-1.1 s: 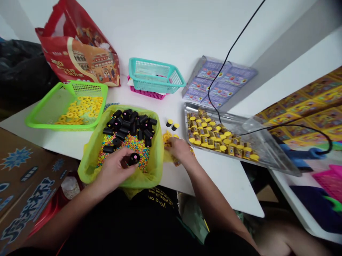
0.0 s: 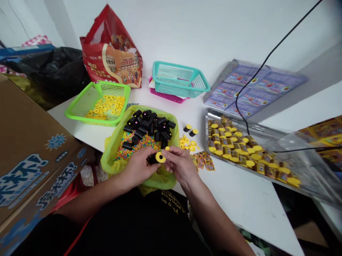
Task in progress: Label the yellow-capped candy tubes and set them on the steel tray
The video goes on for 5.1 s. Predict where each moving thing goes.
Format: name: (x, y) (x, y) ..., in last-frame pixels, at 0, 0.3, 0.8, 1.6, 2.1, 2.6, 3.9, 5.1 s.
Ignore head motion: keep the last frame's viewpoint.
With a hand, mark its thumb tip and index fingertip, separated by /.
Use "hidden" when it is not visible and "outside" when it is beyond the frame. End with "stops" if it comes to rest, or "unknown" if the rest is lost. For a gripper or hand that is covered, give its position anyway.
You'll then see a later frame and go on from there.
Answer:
black candy tube: (153, 159) (152, 158) (152, 156) (152, 155) (151, 158) (189, 132) stops
yellow flip cap: (161, 156) (159, 156) (158, 154) (157, 151) (155, 154) (192, 130) stops
black candy tube: hidden hidden hidden hidden hidden (141, 152) (146, 149) (148, 153)
left hand: (160, 162)/(158, 159) (160, 163)/(158, 159) (160, 160)/(157, 152) (153, 147)/(150, 156) (155, 146)/(150, 155) (144, 144)/(138, 152) (152, 155)/(151, 145) (157, 159)/(150, 152)
right hand: (162, 150)/(165, 154) (160, 150)/(165, 155) (158, 148)/(160, 153) (153, 154)/(158, 141) (155, 158)/(150, 151) (189, 131)/(190, 129) (150, 147)/(151, 146) (182, 145)/(181, 145)

